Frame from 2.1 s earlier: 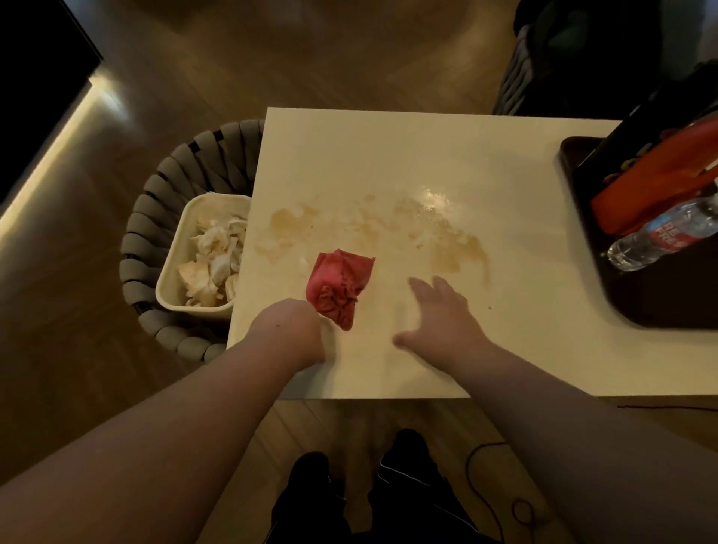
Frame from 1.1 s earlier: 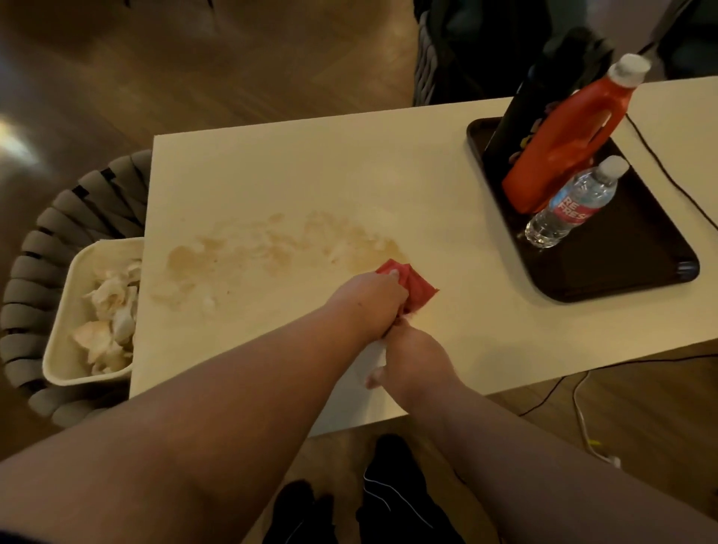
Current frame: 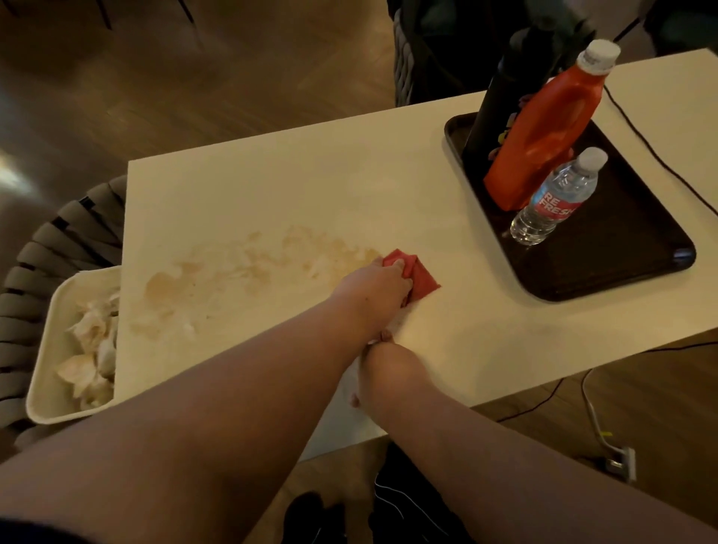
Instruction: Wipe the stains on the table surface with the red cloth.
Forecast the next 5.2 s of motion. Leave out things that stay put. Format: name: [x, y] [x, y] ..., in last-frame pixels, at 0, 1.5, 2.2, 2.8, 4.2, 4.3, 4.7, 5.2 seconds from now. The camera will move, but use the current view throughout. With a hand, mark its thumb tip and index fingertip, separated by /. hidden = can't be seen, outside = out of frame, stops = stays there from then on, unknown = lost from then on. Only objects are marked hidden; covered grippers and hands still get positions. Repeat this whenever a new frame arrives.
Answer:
red cloth: [412, 277] [346, 266] [334, 269] [345, 324] [291, 262] [282, 250] [260, 253] [267, 287]
left hand: [386, 296]/[401, 282] [312, 307]/[305, 288] [284, 365]/[285, 358] [287, 369]/[286, 357] [289, 369]/[289, 339] [289, 368]/[288, 335] stops
right hand: [354, 376]/[369, 353] [349, 369]/[374, 358] [343, 292]/[341, 274] [343, 366]/[341, 309] [300, 286]/[292, 245] [284, 267]/[288, 234] [272, 266]/[271, 253] [332, 341]/[338, 260]

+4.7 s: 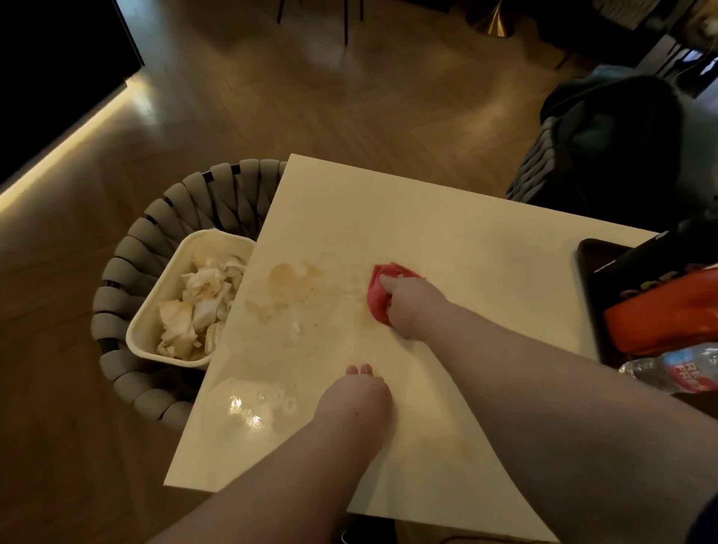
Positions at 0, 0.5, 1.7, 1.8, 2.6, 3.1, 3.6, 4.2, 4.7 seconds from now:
red cloth: [385, 288] [381, 323] [376, 294] [364, 321] [435, 294] [331, 264] [344, 314] [343, 357] [303, 406]
left hand: [367, 404]/[372, 370] [371, 407]/[373, 374] [360, 314]/[374, 297] [345, 339]/[366, 319] [435, 323]/[425, 326] [326, 295]/[328, 283] [333, 344]/[352, 321] [214, 422]/[203, 382] [205, 465]/[194, 427]
right hand: [393, 306]/[390, 291] [421, 403]/[449, 325] [425, 405]/[444, 323] [424, 405]/[443, 323] [423, 404]/[460, 323] [420, 404]/[443, 320] [420, 403]/[443, 319] [347, 381]/[326, 340] [299, 464]/[292, 382]

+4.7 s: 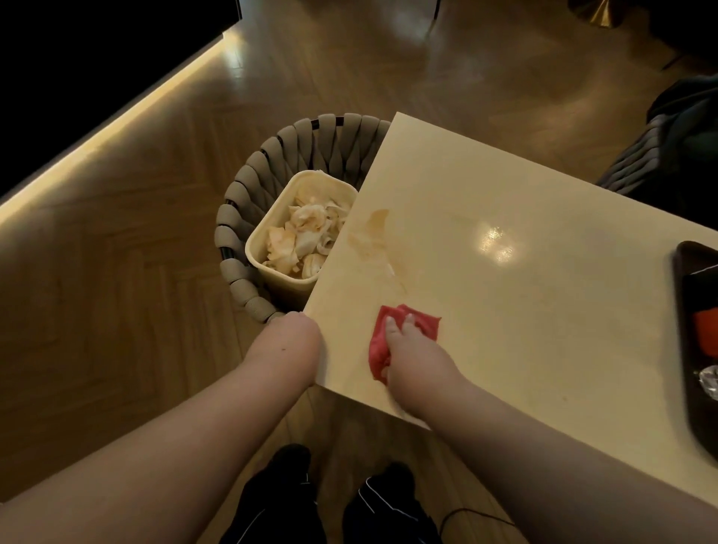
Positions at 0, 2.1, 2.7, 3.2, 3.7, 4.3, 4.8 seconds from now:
red cloth: [397, 332] [408, 259] [424, 245] [387, 253] [412, 207] [401, 226] [452, 254]
left hand: [307, 362]/[296, 333] [307, 361]/[298, 339] [409, 260]/[416, 246] [386, 270]/[382, 266] [398, 219]/[414, 195] [386, 231]/[389, 227] [435, 263]/[454, 244]
right hand: [388, 379]/[387, 311] [430, 300]/[456, 267] [440, 334]/[470, 291] [439, 334]/[469, 288] stops

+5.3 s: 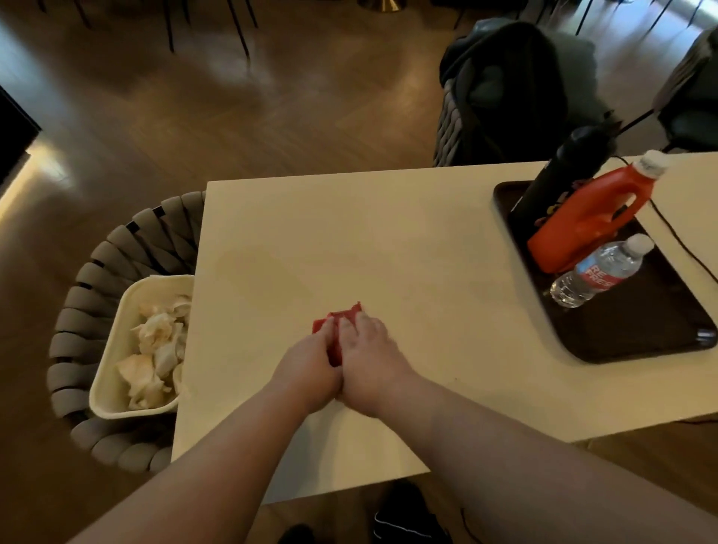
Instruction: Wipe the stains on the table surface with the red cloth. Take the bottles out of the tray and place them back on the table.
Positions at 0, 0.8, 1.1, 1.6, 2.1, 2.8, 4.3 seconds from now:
red cloth: [338, 330] [398, 287] [394, 327] [306, 375] [408, 359] [452, 374] [648, 308]
small clear water bottle: [600, 271] [600, 271] [600, 271] [600, 271] [600, 271] [600, 271] [615, 268]
left hand: [349, 369]/[338, 316] [275, 395]/[262, 355] [274, 397]/[260, 363] [271, 383]/[263, 354] [277, 392]/[263, 353] [380, 380]/[370, 355] [601, 271]/[598, 261]
right hand: [338, 381]/[346, 317] [396, 332]/[396, 316] [398, 385]/[390, 357] [311, 427]/[302, 401] [418, 390]/[403, 372] [479, 377]/[470, 354] [607, 271]/[616, 259]

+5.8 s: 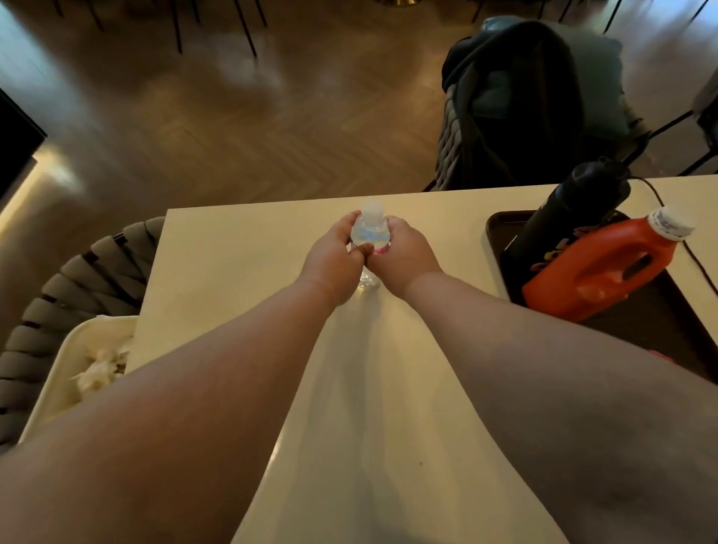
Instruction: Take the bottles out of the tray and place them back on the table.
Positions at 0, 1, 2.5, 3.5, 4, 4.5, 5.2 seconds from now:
orange jug with white cap: [600, 269] [600, 269] [311, 283] [309, 221] stops
black bottle with colorful lettering: [564, 219] [564, 219] [564, 219] [564, 219] [564, 219] [567, 215] [469, 263]
left hand: [361, 248]/[356, 212] [529, 329]/[500, 292] [291, 290]/[298, 246] [349, 355]/[343, 333] [522, 268]/[495, 229] [587, 220]/[564, 177] [482, 275]/[462, 234]
right hand: [363, 252]/[366, 233] [562, 331]/[601, 322] [317, 282]/[306, 290] [389, 348]/[415, 319] [535, 274]/[591, 264] [572, 226]/[581, 209] [484, 282]/[492, 247]

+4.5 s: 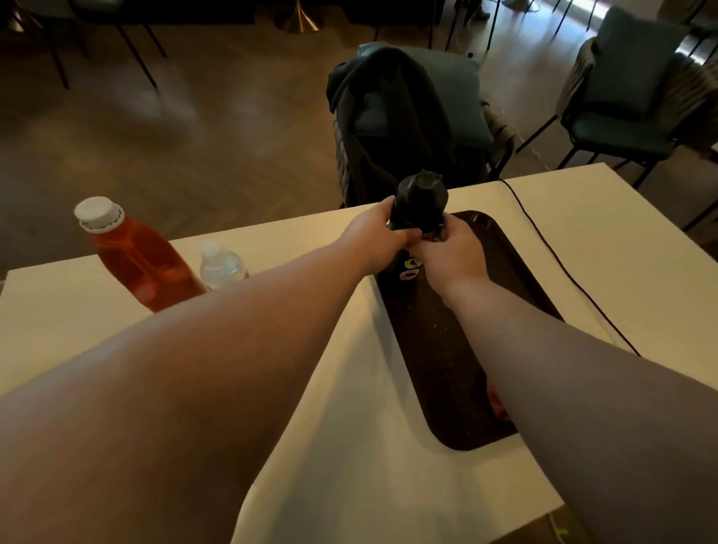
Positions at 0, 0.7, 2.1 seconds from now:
black bottle with colorful lettering: [414, 224] [309, 289] [61, 300]
left hand: [419, 229]/[401, 191] [308, 301]/[291, 261] [42, 315]/[12, 276]
right hand: [410, 236]/[419, 219] [309, 308]/[317, 272] [45, 311]/[61, 277]

